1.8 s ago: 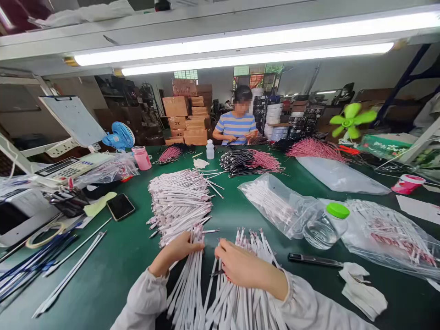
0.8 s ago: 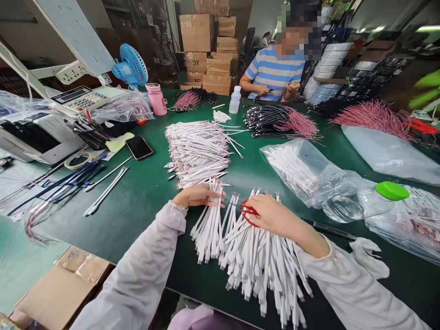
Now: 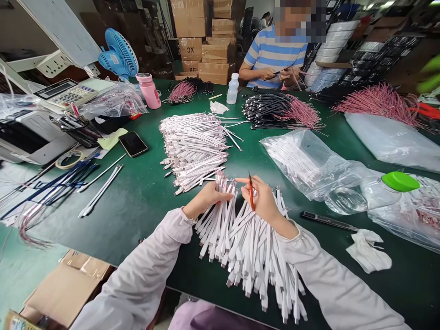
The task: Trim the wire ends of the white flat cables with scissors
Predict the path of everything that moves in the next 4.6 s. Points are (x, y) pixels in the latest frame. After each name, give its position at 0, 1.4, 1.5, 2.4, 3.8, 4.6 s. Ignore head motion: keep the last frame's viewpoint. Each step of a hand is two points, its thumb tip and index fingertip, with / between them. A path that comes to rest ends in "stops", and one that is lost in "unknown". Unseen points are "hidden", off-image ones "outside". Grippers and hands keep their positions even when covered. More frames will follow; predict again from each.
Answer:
red-handled scissors: (252, 194) (259, 189) stops
left hand: (237, 196)/(223, 193) (236, 191)/(233, 192) (236, 190)/(231, 192) (236, 187)/(230, 187) (237, 185)/(232, 188) (241, 187)/(234, 189)
right hand: (242, 187)/(236, 183) (243, 184)/(246, 188) (247, 183)/(247, 183) (246, 184)/(243, 181) (243, 184)/(242, 180) (248, 182)/(241, 177)

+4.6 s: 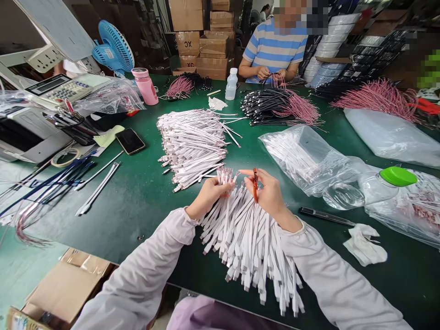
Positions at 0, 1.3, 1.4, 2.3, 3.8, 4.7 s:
right hand: (246, 178)/(239, 174) (249, 177)/(242, 174) (248, 177)/(240, 173) (246, 178)/(241, 175) (256, 188)/(263, 194) (255, 191)/(266, 195)

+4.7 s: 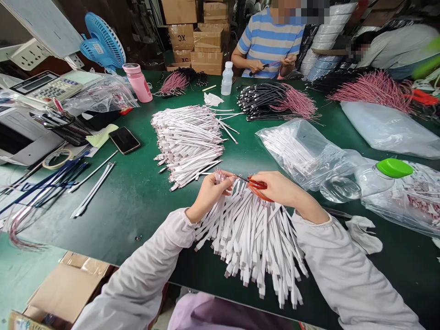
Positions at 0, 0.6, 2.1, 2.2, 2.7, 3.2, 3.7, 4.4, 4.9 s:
red-handled scissors: (254, 185) (251, 184) (254, 174) (254, 173) (253, 173) (250, 173) (253, 172) (249, 175) (251, 176)
left hand: (239, 177)/(235, 180) (237, 175)/(233, 179) (241, 181)/(231, 183) (241, 181)/(236, 182) (242, 182)/(234, 182) (236, 174)/(231, 180) (237, 175)/(232, 178) (235, 174)/(232, 177) (233, 173)/(231, 169)
right hand: (252, 187)/(263, 191) (252, 185)/(260, 192) (236, 177)/(236, 176) (236, 176)/(237, 177) (235, 176)/(238, 179) (255, 172)/(250, 170) (257, 171)/(252, 169) (251, 173)/(246, 171) (239, 180)/(242, 180)

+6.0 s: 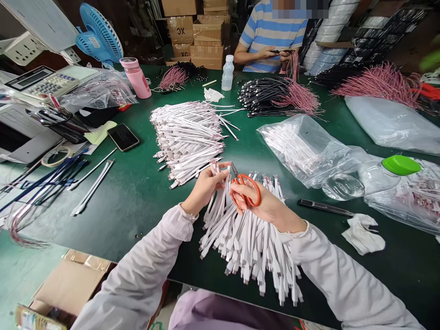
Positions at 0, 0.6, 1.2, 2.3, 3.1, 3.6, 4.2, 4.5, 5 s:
red-handled scissors: (242, 187) (243, 188) (252, 175) (252, 180) (253, 175) (255, 174) (256, 172) (246, 179) (249, 178)
left hand: (232, 170)/(231, 166) (232, 171)/(231, 165) (237, 177)/(235, 177) (236, 171)/(233, 174) (239, 175)/(234, 175) (237, 175)/(233, 174) (237, 187)/(235, 179) (238, 186)/(234, 184) (239, 187)/(233, 187)
right hand: (229, 185)/(233, 196) (230, 184)/(242, 198) (241, 176)/(236, 169) (255, 183)/(254, 187) (245, 178)/(237, 169) (247, 175)/(240, 170) (249, 175)/(250, 175) (234, 178)/(241, 183) (234, 178)/(240, 181)

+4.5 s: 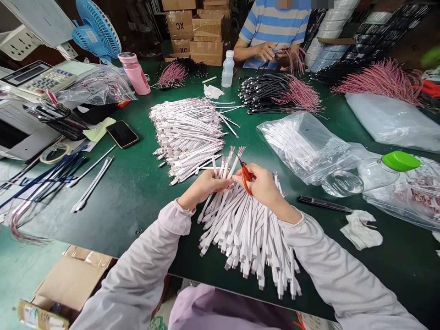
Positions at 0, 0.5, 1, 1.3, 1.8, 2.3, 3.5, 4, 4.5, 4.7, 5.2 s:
red-handled scissors: (246, 175) (249, 175) (246, 172) (248, 172) (251, 174) (255, 171) stops
left hand: (238, 182)/(234, 181) (239, 183)/(233, 184) (232, 168)/(229, 171) (232, 168)/(229, 172) (234, 168)/(229, 175) (235, 170)/(231, 177) (240, 173)/(228, 183) (237, 169)/(231, 177) (239, 169)/(226, 181) stops
right hand: (234, 175)/(241, 180) (234, 175)/(240, 178) (252, 175)/(245, 168) (254, 173)/(247, 167) (242, 172)/(235, 162) (247, 169)/(240, 168) (244, 166)/(242, 170) (248, 168)/(241, 164) (250, 166)/(244, 155) stops

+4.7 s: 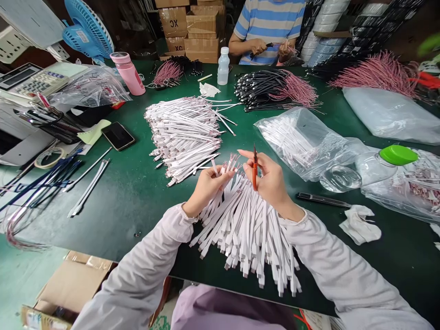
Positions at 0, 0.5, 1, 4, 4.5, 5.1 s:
red-handled scissors: (255, 171) (255, 169) (257, 167) hidden hidden (246, 178)

